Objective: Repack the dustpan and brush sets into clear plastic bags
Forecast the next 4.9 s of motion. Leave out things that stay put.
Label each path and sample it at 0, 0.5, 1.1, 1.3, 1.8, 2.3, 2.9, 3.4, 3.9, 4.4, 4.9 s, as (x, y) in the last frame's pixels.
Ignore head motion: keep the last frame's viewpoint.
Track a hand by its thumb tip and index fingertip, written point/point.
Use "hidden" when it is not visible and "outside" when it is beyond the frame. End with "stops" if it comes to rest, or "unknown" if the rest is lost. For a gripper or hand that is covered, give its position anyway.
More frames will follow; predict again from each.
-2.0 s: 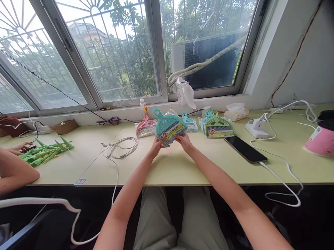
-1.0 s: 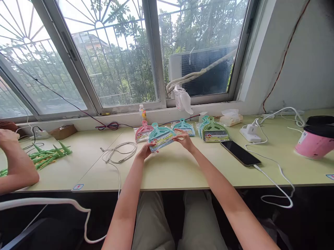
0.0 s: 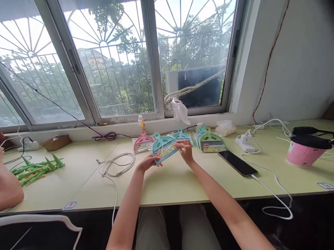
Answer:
packaged teal dustpan and brush set: (165, 149) (166, 150) (170, 144) (171, 144) (165, 145) (165, 150) (166, 148) (151, 146) (149, 142) stops
left hand: (162, 157)/(161, 156) (163, 160)/(162, 154) (169, 158)/(167, 150) (164, 152)/(167, 150) (159, 152)/(156, 151) (158, 154)/(155, 155) (140, 151)/(138, 151) (139, 150)/(135, 145) (138, 149)/(137, 148) (144, 151)/(142, 145) (140, 151)/(142, 148)
right hand: (176, 145)/(174, 145) (175, 150)/(174, 149) (178, 148)/(179, 148) (178, 148)/(180, 148) (175, 149)/(175, 146) (171, 154)/(173, 151) (173, 153)/(173, 152) (159, 149)/(159, 148) (156, 146)/(159, 144) (153, 146)/(158, 144) (157, 145)/(157, 143)

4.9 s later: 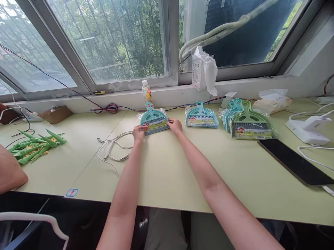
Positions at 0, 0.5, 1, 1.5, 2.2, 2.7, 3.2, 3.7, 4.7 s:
packaged teal dustpan and brush set: (154, 121) (154, 119) (154, 119) (154, 118) (154, 118) (154, 120) (152, 120) (152, 130) (152, 130)
teal dustpan: (201, 117) (201, 117) (201, 117) (201, 117) (201, 117) (199, 115) (198, 118) (179, 130) (170, 123)
teal brush with blue bristles: (201, 117) (201, 117) (201, 117) (201, 117) (201, 117) (199, 116) (197, 118) (179, 130) (173, 125)
clear plastic bag: (202, 118) (202, 118) (202, 118) (202, 118) (202, 118) (199, 117) (197, 119) (179, 131) (170, 122)
colorful paper label card: (201, 122) (201, 122) (201, 122) (201, 122) (201, 122) (197, 121) (197, 124) (179, 136) (183, 141)
left hand: (145, 129)/(147, 126) (148, 127)/(153, 125) (151, 134)/(155, 128) (147, 133)/(149, 128) (153, 131)/(155, 125) (153, 131)/(156, 125) (153, 132)/(155, 125) (167, 125)/(174, 124) (162, 128)/(162, 124)
right hand: (166, 123)/(166, 120) (167, 123)/(167, 120) (157, 128)/(154, 127) (164, 130)/(159, 121) (188, 116)/(186, 108) (212, 120)/(211, 118) (207, 112)/(210, 111) (193, 129)/(192, 128) (182, 136)/(183, 141)

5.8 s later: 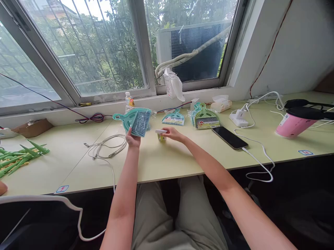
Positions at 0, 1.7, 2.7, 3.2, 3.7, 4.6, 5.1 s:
teal dustpan: (136, 121) (165, 123) (161, 133) (166, 143) (154, 148) stops
teal brush with blue bristles: (139, 122) (167, 125) (163, 135) (170, 141) (175, 139) (180, 140) (179, 140)
clear plastic bag: (138, 121) hidden (108, 144) stops
colorful paper label card: (162, 135) hidden (194, 135) (194, 135) (194, 135) (194, 135) hidden
right hand: (161, 135)/(160, 134) (172, 123)/(174, 123) (169, 124)/(166, 121) (160, 134)/(163, 134) (168, 132)/(170, 134) (178, 134)/(179, 133) (179, 130)/(181, 130)

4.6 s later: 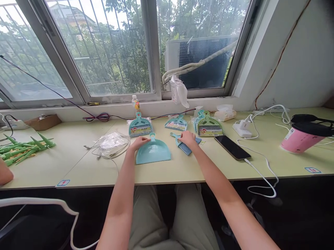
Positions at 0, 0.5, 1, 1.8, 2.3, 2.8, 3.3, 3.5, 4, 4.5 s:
colorful paper label card: (199, 142) hidden hidden (194, 126) hidden hidden hidden hidden (198, 140) (198, 140)
right hand: (180, 139)/(181, 138) (181, 135)/(183, 136) (187, 137)/(188, 137) (191, 127)/(190, 126) (196, 133)/(194, 130) (191, 128)/(190, 120) (184, 131)/(186, 135) (187, 136)/(187, 136) (175, 137)/(176, 138) (174, 139)/(174, 138)

